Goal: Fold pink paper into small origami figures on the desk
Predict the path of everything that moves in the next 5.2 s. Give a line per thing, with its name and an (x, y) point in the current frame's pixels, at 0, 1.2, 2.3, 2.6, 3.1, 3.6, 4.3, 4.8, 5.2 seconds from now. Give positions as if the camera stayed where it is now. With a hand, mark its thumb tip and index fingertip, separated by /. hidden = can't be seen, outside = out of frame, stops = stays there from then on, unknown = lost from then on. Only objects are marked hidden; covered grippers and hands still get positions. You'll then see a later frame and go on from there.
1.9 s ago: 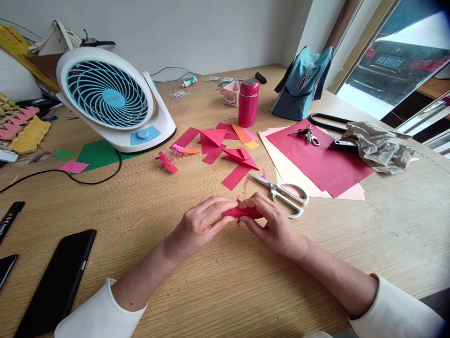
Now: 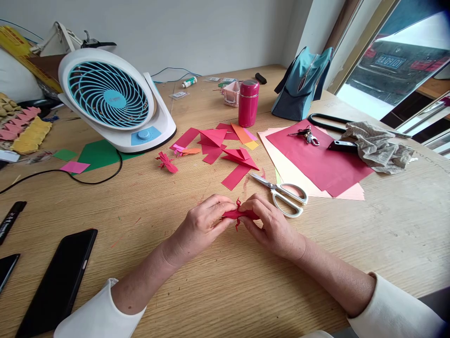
small pink origami figure: (239, 214) (242, 212) (233, 213) (233, 213) (232, 214) (231, 216) (231, 216) (229, 214) (200, 172)
left hand: (232, 216)/(240, 211) (232, 214)/(238, 212) (228, 213)/(236, 204) (222, 206)/(227, 196) (225, 212)/(226, 211) (224, 215)/(227, 216) (212, 205)/(217, 198) (197, 194)/(201, 193) (184, 198)/(188, 196)
right hand: (243, 218)/(239, 217) (245, 215)/(243, 212) (248, 204)/(247, 196) (249, 207)/(246, 203) (237, 218)/(233, 216) (234, 218)/(231, 215) (236, 223)/(234, 212) (236, 218)/(232, 212) (204, 176)/(207, 171)

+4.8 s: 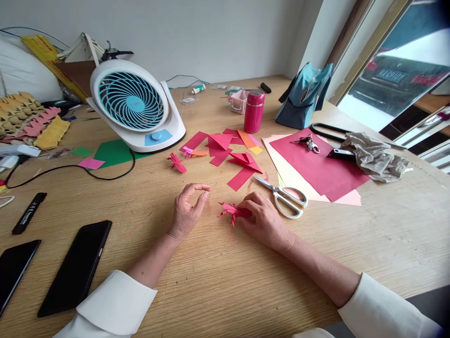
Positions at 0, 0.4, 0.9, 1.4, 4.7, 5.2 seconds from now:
small pink origami figure: (235, 211) (210, 172) (193, 163) stops
left hand: (206, 192)/(209, 192) (193, 195)/(196, 194) (192, 193)/(196, 190) (196, 195)/(200, 194) (198, 200)/(202, 200) (199, 199)/(203, 200)
right hand: (240, 217)/(236, 210) (211, 177)/(214, 172) (193, 168)/(201, 161) (210, 183)/(208, 178) unknown

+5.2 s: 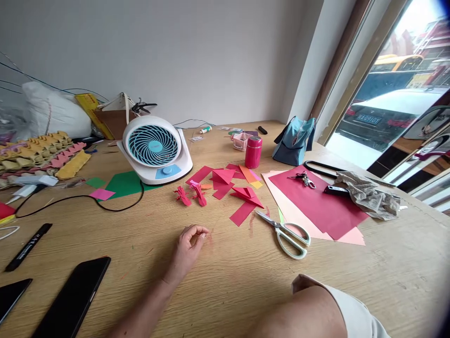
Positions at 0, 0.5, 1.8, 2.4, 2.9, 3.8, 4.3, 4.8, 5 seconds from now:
folded pink paper triangle: (248, 196) (248, 196) (246, 178) (204, 231) (212, 238) (202, 218) (184, 211) (187, 213) (187, 213)
folded pink paper triangle: (224, 176) (224, 176) (224, 176) (224, 176) (224, 176) (202, 248) (189, 242) (191, 247) (192, 248)
dark pink paper strip: (242, 213) (242, 213) (242, 213) (239, 213) (220, 224) (220, 224) (235, 194) (225, 198) (225, 198)
left hand: (203, 235)/(207, 235) (203, 235)/(208, 235) (206, 233)/(208, 233) (201, 229)/(202, 220) (207, 233)/(209, 232) (188, 219)/(200, 221) (182, 220)/(184, 214) (183, 219)/(188, 217) (183, 219)/(189, 217)

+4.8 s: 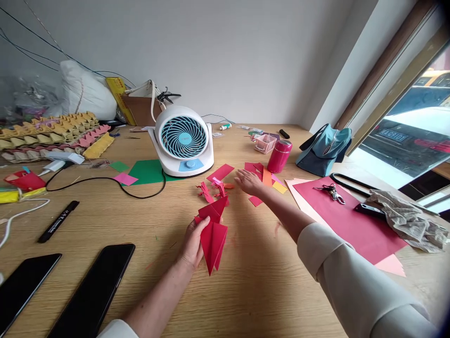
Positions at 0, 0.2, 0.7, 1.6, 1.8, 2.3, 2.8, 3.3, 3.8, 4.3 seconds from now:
folded pink paper triangle: (214, 209) (215, 210) (219, 211) (232, 223) (232, 224) (240, 233) (249, 232) (259, 220) (261, 224) (261, 224)
folded pink paper triangle: (213, 244) (214, 245) (215, 247) (221, 259) (220, 259) (230, 275) (228, 272) (234, 261) (245, 270) (243, 253)
dark pink paper strip: (221, 173) (222, 170) (247, 169) stops
left hand: (213, 216)/(215, 214) (213, 216)/(215, 214) (217, 218)/(218, 217) (230, 228)/(228, 226) (230, 228)/(227, 226) (243, 243)/(238, 239) (231, 233)/(231, 226) (227, 229)/(228, 225) (248, 244)/(248, 248) (238, 234)/(236, 227)

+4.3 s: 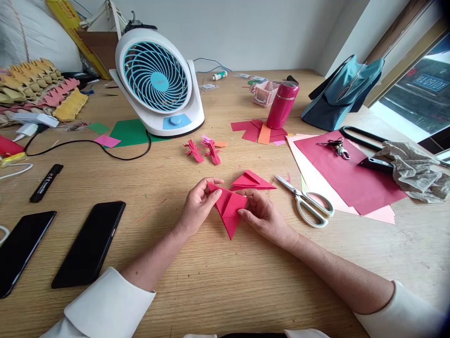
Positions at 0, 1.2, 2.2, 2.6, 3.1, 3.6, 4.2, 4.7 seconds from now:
folded pink paper triangle: (229, 207) (241, 252) (250, 250) (248, 249) stops
left hand: (222, 189)/(222, 183) (230, 223)/(237, 232) (242, 237)/(243, 234) (225, 227)/(225, 230) (226, 226)/(224, 230) (224, 223)/(221, 226) (225, 221)/(220, 225) (219, 218)/(219, 225)
right hand: (238, 209)/(236, 198) (248, 246)/(253, 248) (250, 253)/(260, 244) (249, 244)/(263, 244) (246, 238)/(261, 243) (249, 236)/(263, 242) (251, 231)/(261, 239) (251, 230)/(260, 239)

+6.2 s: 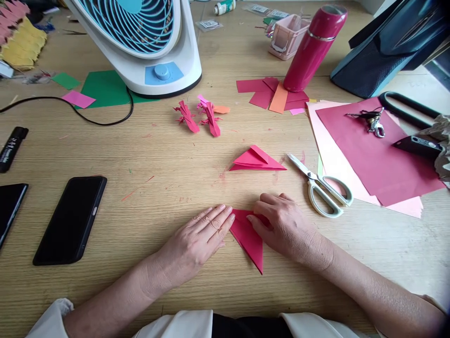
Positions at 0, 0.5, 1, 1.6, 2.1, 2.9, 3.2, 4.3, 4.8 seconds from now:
folded pink paper triangle: (248, 236) (251, 234) (251, 233) (250, 233) (248, 229) (253, 229) (252, 230) (271, 235) (261, 227)
left hand: (221, 238)/(235, 219) (226, 241)/(236, 218) (228, 245)/(237, 219) (236, 253)/(238, 218) (231, 248)/(239, 217) (246, 262)/(246, 220) (249, 266)/(249, 221) (260, 233)/(250, 232) (248, 226)/(237, 229)
right hand: (252, 215)/(261, 224) (259, 212)/(270, 222) (262, 208)/(274, 217) (267, 223)/(258, 219) (250, 258)/(244, 225) (259, 266)/(268, 221) (254, 269)/(256, 226) (264, 245)/(259, 230) (264, 219)/(266, 219)

